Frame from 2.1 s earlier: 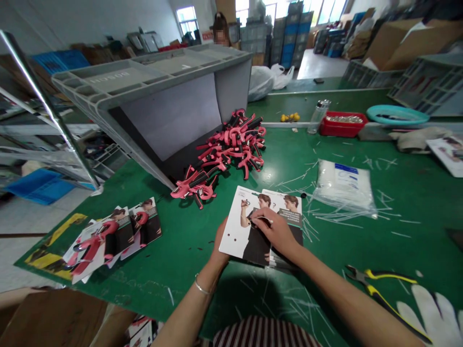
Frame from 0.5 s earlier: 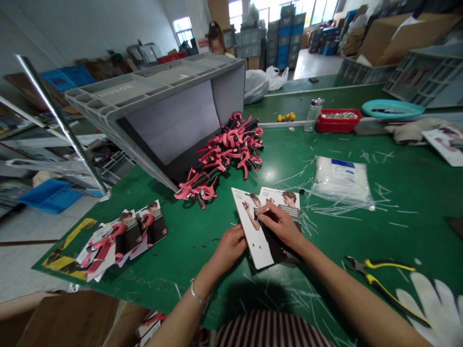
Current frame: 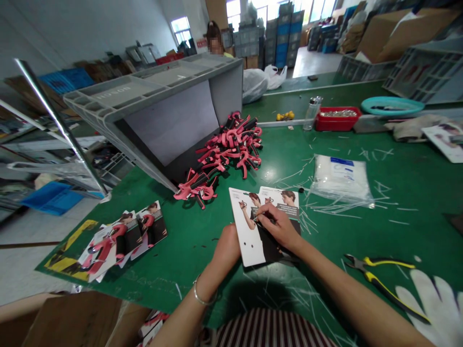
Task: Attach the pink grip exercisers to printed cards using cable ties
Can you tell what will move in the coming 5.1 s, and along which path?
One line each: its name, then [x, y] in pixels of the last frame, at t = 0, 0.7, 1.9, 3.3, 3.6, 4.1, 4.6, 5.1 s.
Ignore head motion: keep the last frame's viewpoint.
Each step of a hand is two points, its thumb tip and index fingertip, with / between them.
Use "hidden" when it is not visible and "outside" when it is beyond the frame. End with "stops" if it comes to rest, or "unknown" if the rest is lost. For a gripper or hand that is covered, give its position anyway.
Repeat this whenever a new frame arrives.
printed card: [253, 227] [249, 222] [259, 219] [258, 227] stops
white cable tie: hidden hidden [319, 216] [245, 204] [246, 204] stops
left hand: [248, 234]/[253, 238] [236, 218]/[236, 211] [239, 211]/[238, 207] [241, 210]/[243, 207] [236, 209]/[240, 208] [245, 214]/[245, 209] [242, 231]/[245, 226] [246, 218]/[246, 210]
right hand: [260, 216]/[257, 216] [258, 221]/[255, 224] [325, 212]/[324, 217] [253, 199]/[253, 202] [252, 197]/[253, 200] [249, 205]/[249, 207] stops

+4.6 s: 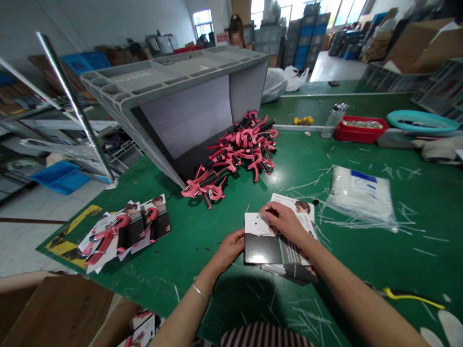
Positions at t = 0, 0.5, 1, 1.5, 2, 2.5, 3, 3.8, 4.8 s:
printed card: [271, 239] [271, 239] [271, 240] [271, 239] [273, 242] [274, 242] [273, 243] [281, 229] [294, 235]
white cable tie: [260, 214] [258, 215] [258, 215] [257, 214] [257, 216] [259, 215] [255, 223] hidden hidden
left hand: [252, 240]/[254, 235] [257, 226]/[256, 218] [256, 224]/[258, 219] [258, 226]/[256, 220] [247, 242]/[249, 237] [255, 231]/[257, 229] [248, 224]/[248, 218] [259, 229]/[257, 221] [291, 185]/[284, 193]
right hand: [263, 214]/[261, 215] [260, 215]/[258, 217] [261, 215]/[259, 217] [261, 215]/[257, 216] [262, 215]/[258, 217] [263, 214]/[259, 215] [260, 225]/[256, 224] [301, 209]/[293, 205] [296, 216]/[305, 211]

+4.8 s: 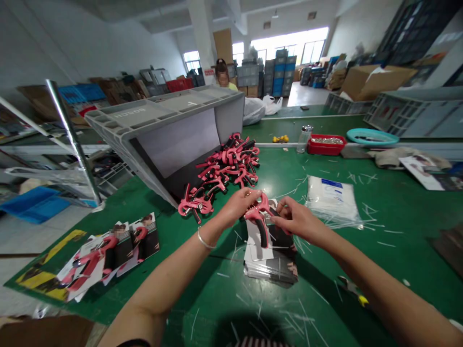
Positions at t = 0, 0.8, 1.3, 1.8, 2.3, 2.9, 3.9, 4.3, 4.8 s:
pink grip exerciser: [261, 216] [272, 232] [271, 234] [272, 232] [272, 233] [269, 227] stops
left hand: [262, 194]/[259, 201] [267, 219]/[269, 218] [267, 222]/[269, 222] [267, 223]/[269, 222] [266, 222]/[268, 224] [281, 251]/[280, 248] [262, 246]/[266, 244] [265, 246]/[267, 246] [266, 247]/[268, 245]
right hand: [270, 219]/[277, 215] [276, 237]/[274, 235] [270, 221]/[270, 225] [269, 230]/[269, 232] [267, 226]/[269, 230] [271, 223]/[269, 222] [266, 243]/[264, 245] [273, 245]/[277, 249] [269, 246]/[272, 248]

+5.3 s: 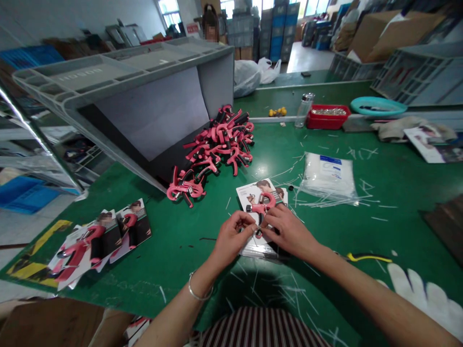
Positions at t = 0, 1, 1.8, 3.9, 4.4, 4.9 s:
printed card: [262, 212] [253, 218] [265, 216] hidden [113, 230] [113, 230]
pink grip exerciser: [263, 208] [253, 218] [264, 216] hidden [111, 231] [111, 231]
yellow-handled cutting pliers: [352, 260] hidden [281, 216] [351, 251] stops
left hand: [257, 228]/[255, 223] [249, 214]/[243, 208] [253, 211]/[246, 206] unknown

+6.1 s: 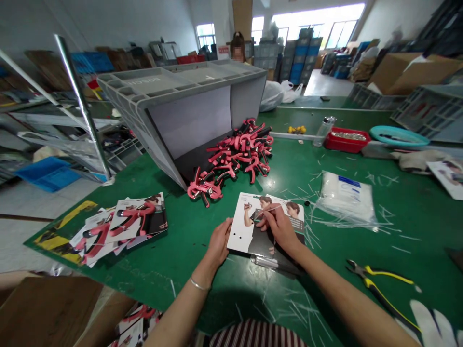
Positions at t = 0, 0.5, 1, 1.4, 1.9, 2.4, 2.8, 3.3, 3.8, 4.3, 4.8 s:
printed card: [252, 224] [258, 224] [256, 225] [256, 227] [258, 223] [257, 222] [258, 224] [267, 230] [265, 230] [261, 225] [262, 222]
white cable tie: [269, 209] [268, 212] [264, 213] [266, 214] [266, 215] [265, 218] [287, 219] hidden hidden hidden hidden
white cable tie: hidden hidden hidden hidden hidden hidden hidden hidden [316, 228] [330, 229] [337, 232]
left hand: [238, 222]/[242, 221] [254, 223]/[254, 222] unknown
right hand: [264, 212]/[262, 214] [266, 213]/[261, 215] [264, 216]/[261, 217] [268, 215]/[265, 215] [274, 215]/[265, 217] [266, 218]/[265, 219] [294, 215]/[290, 214] [310, 225]/[303, 224] [324, 229]/[320, 227] [338, 231]/[338, 233] [345, 228]/[342, 233]

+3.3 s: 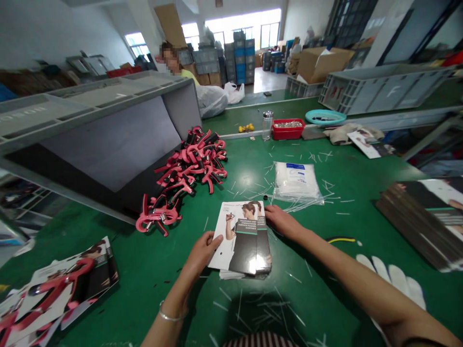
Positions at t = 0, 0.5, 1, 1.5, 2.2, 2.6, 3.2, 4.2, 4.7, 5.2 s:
printed card: [236, 236] [232, 237] [228, 233] [229, 230] [229, 243] [225, 243] [231, 240] [231, 248] [230, 252] [240, 234]
white cable tie: hidden [274, 220] [284, 218] [289, 219] [212, 223] [205, 224] [217, 214] [214, 227] [209, 231] [216, 249]
left hand: [225, 239]/[222, 238] [212, 245]/[214, 244] [203, 246]/[204, 241] [207, 245]/[209, 241] [208, 233]/[210, 232] [206, 228]/[209, 225] [207, 230]/[208, 227] [215, 242]/[216, 234] [206, 232]/[208, 230] [220, 249]/[219, 246]
right hand: [267, 220]/[262, 221] [280, 219]/[277, 218] [291, 217]/[291, 219] [293, 214]/[294, 217] [219, 218]/[217, 218] [214, 226]/[212, 227] [216, 216]/[215, 218] [218, 229]/[212, 230] [214, 240]/[214, 242] [248, 230]/[242, 229]

